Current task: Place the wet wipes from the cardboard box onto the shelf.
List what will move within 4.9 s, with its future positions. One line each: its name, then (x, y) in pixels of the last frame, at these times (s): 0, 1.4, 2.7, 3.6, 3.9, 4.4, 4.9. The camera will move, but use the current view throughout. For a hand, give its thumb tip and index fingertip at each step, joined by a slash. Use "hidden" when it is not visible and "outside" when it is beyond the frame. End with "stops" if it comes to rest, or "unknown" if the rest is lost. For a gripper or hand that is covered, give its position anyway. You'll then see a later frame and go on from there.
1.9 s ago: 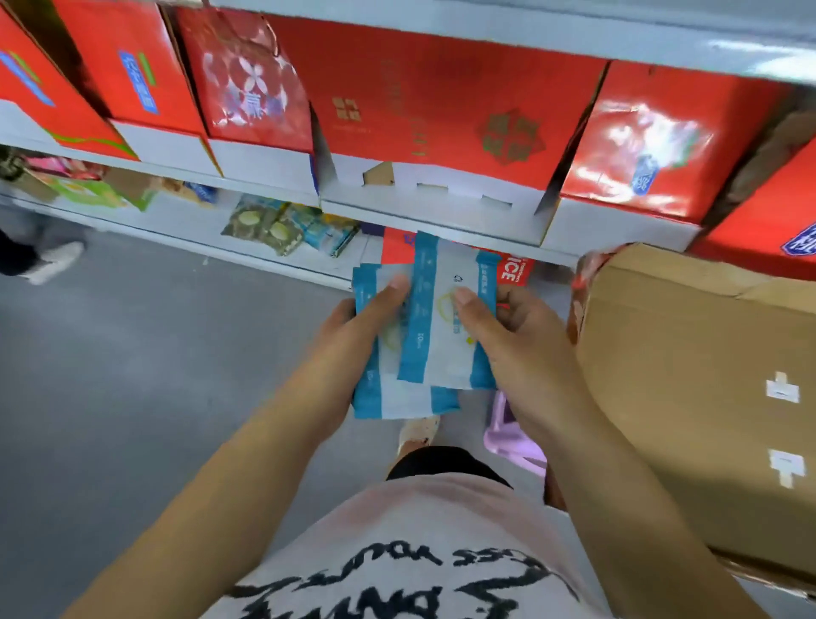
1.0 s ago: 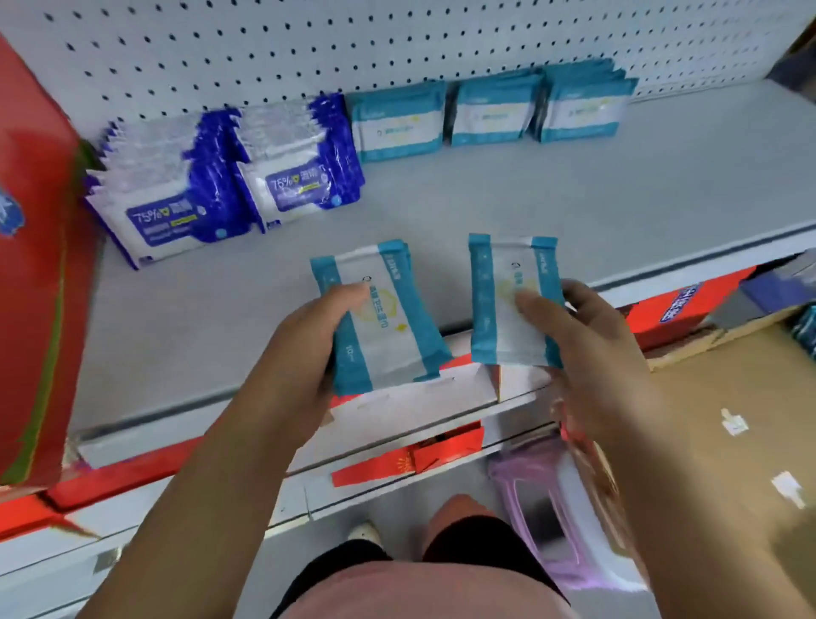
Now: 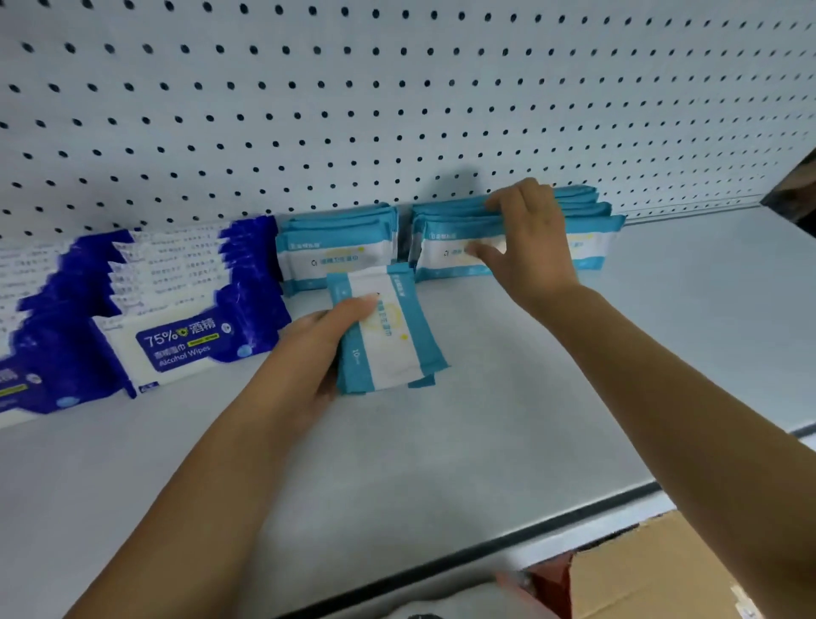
bunch of teal wet wipe packs: (386, 328) (345, 368) (346, 381) (379, 375) (412, 361) (386, 348) (389, 349)
teal wet wipe pack: hidden (328, 265) (307, 270) hidden hidden hidden hidden
teal wet wipe pack: hidden hidden (381, 263) (340, 273) stops
teal wet wipe pack: hidden hidden hidden hidden hidden (446, 325) (460, 256)
left hand: (376, 301)/(382, 304) (336, 337)/(344, 352) (339, 355)/(349, 374) (370, 329)/(382, 342) (388, 335)/(394, 335) (382, 335)/(374, 315) (378, 330)/(372, 312)
right hand: (474, 245)/(495, 210) (342, 261)/(352, 240) (392, 263)/(397, 250) (389, 313)/(427, 315) (431, 336)/(445, 324) (469, 307)/(467, 313) (465, 239)/(461, 233)

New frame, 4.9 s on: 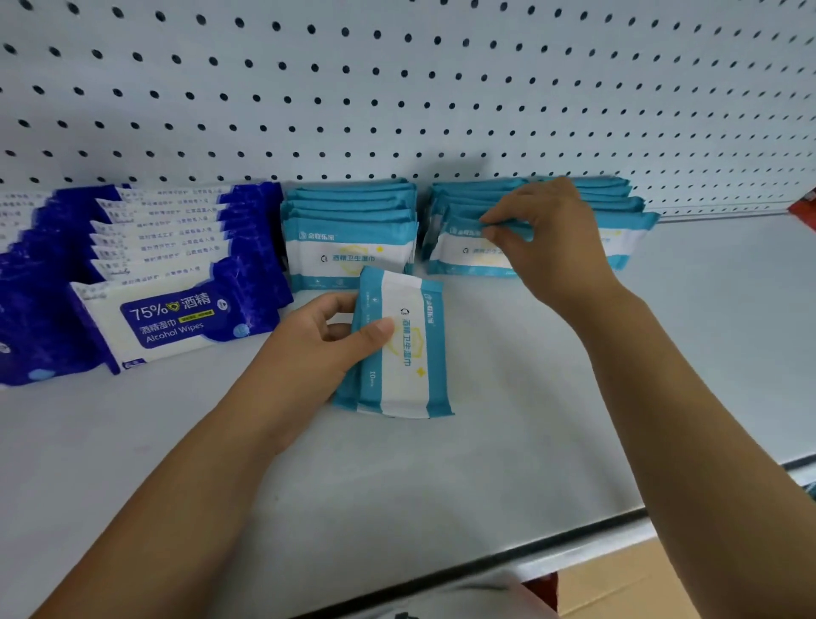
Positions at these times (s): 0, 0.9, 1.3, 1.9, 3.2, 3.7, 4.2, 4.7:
bunch of teal wet wipe packs: (398, 342) (424, 332) (478, 297) (494, 282) (484, 249) (484, 249) hidden hidden
teal wet wipe pack: (482, 246) (516, 239) (516, 239) (516, 239) hidden hidden hidden hidden
teal wet wipe pack: hidden (512, 334) (613, 250) (594, 249) (610, 258) (610, 258) hidden hidden
left hand: (392, 324)/(383, 301) (435, 316)/(439, 300) (480, 294)/(479, 277) (504, 289)/(498, 259) (546, 338)/(525, 317) outside outside outside
right hand: (489, 228)/(485, 221) (519, 316)/(512, 328) (625, 251)/(639, 250) (599, 244)/(628, 221) (634, 295)/(677, 282) outside outside unknown

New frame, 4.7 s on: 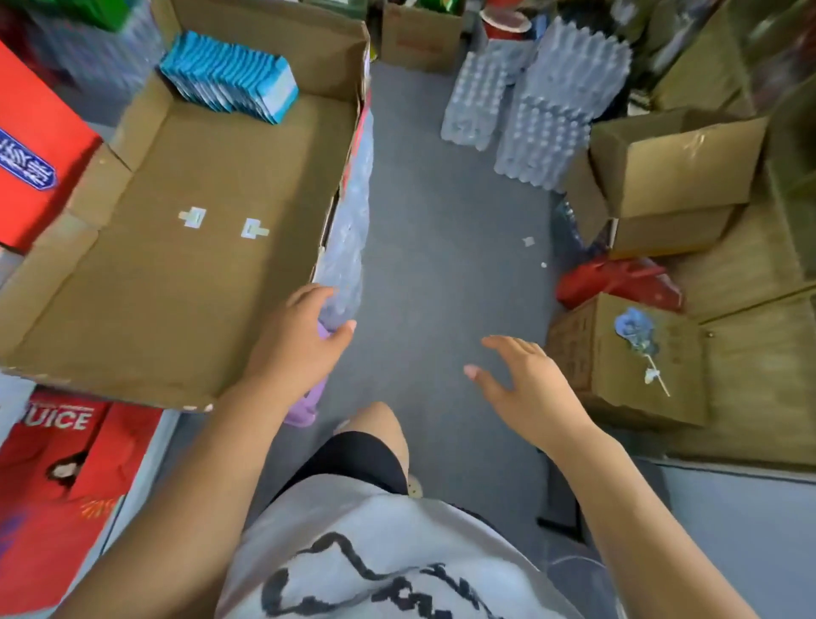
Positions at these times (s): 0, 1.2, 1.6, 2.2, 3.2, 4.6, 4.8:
bunch of teal wet wipe packs: hidden (259, 62) (262, 89) (284, 98) (132, 444) outside outside
left hand: (347, 319)/(334, 288) (295, 147)/(261, 159) (309, 168)/(274, 174) (261, 107)/(255, 154) (28, 478)/(96, 494) unknown
right hand: (469, 367)/(485, 338) (275, 70)/(243, 49) (284, 94)/(236, 70) (285, 96)/(267, 101) (73, 456)/(82, 473) outside outside

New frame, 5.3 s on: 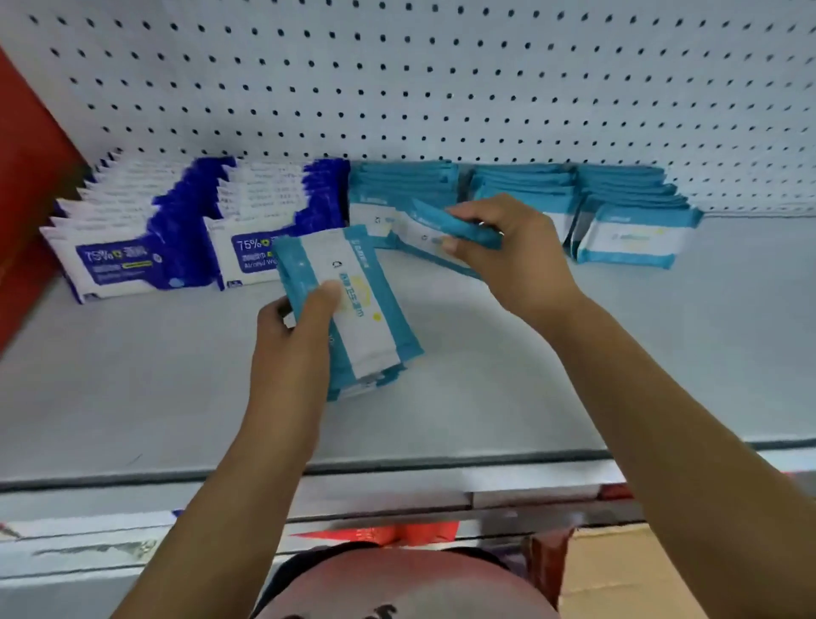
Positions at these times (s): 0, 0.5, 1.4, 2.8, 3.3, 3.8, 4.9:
bunch of teal wet wipe packs: (347, 310) (340, 310) (429, 272) (511, 292) (509, 296) stops
teal wet wipe pack: (442, 236) (394, 225) stops
teal wet wipe pack: hidden hidden hidden (592, 273) (631, 243) (646, 234) hidden
left hand: (326, 283)/(313, 288) (312, 284)/(308, 299) (430, 260)/(410, 246) (518, 259)/(502, 255) (510, 271)/(491, 268) (495, 262)/(489, 266) (506, 278)/(484, 259)
right hand: (446, 242)/(446, 213) (395, 225)/(411, 195) (543, 224)/(562, 212) (613, 278)/(610, 281) (668, 241)/(678, 223) (612, 247)/(608, 272) (649, 248)/(669, 229)

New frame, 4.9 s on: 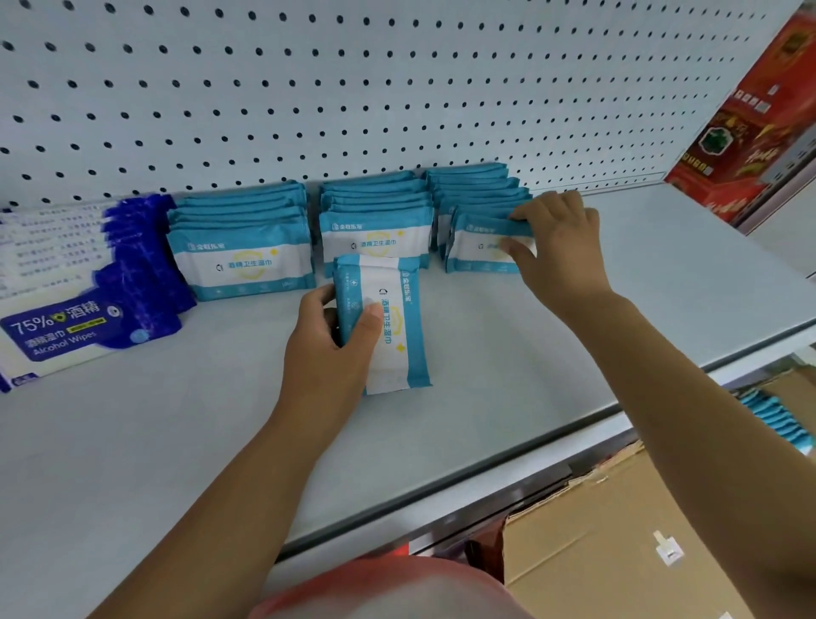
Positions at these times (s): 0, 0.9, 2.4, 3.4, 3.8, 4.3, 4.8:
bunch of teal wet wipe packs: (383, 323) (328, 307) (174, 380) (311, 288) (262, 280) stops
teal wet wipe pack: hidden hidden (250, 269) (207, 269) hidden hidden hidden
left hand: (373, 301)/(349, 284) (303, 291)/(283, 275) (114, 358)/(114, 354) (252, 323)/(220, 297) (245, 367)/(218, 352) (231, 362)/(216, 334) outside
right hand: (507, 242)/(520, 221) (410, 251)/(426, 247) (262, 246)/(264, 224) (322, 289)/(329, 276) (273, 281)/(281, 253) (312, 319)/(327, 284) outside

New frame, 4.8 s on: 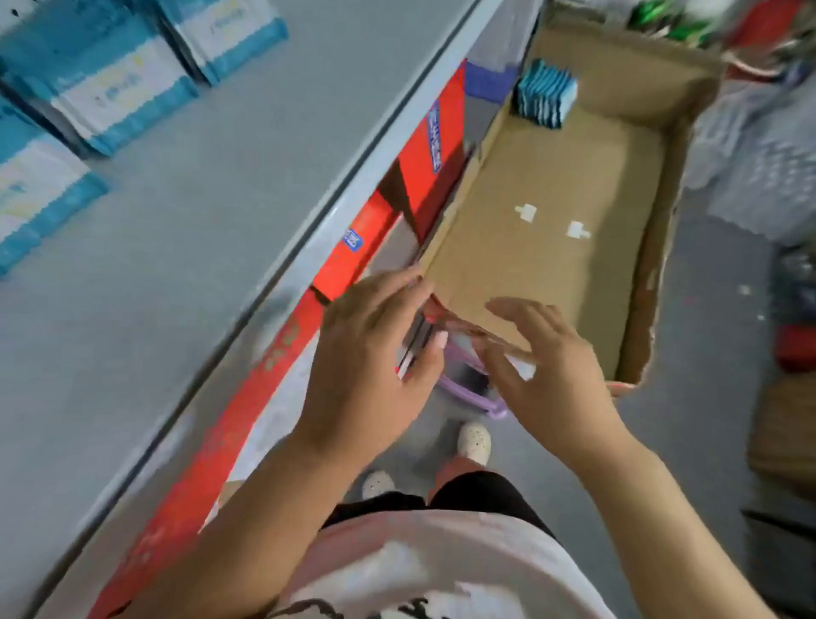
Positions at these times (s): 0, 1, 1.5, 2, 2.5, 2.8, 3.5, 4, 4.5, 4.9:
bunch of teal wet wipe packs: hidden (561, 101) (561, 101) (561, 101) (561, 101) (561, 101) (558, 108) (634, 90) (653, 105) (651, 107)
bunch of teal wet wipe packs: hidden (535, 83) (535, 83) (535, 83) (535, 83) (535, 83) (535, 83) (535, 83) (533, 93) (520, 107)
left hand: (428, 330)/(419, 289) (809, 352)/(793, 321) (813, 182)/(794, 164) (716, 130)/(682, 133) (695, 121)/(665, 136) (650, 121)/(620, 143) (627, 148)/(601, 164) (630, 86)/(612, 107) (639, 100)/(631, 102) (652, 91)/(627, 111)
right hand: (483, 346)/(488, 312) outside outside outside/(806, 89) (702, 62)/(677, 59) (624, 80)/(602, 66) (578, 110)/(542, 96) (650, 86)/(622, 103) (559, 86)/(539, 73) (546, 102)/(529, 85)

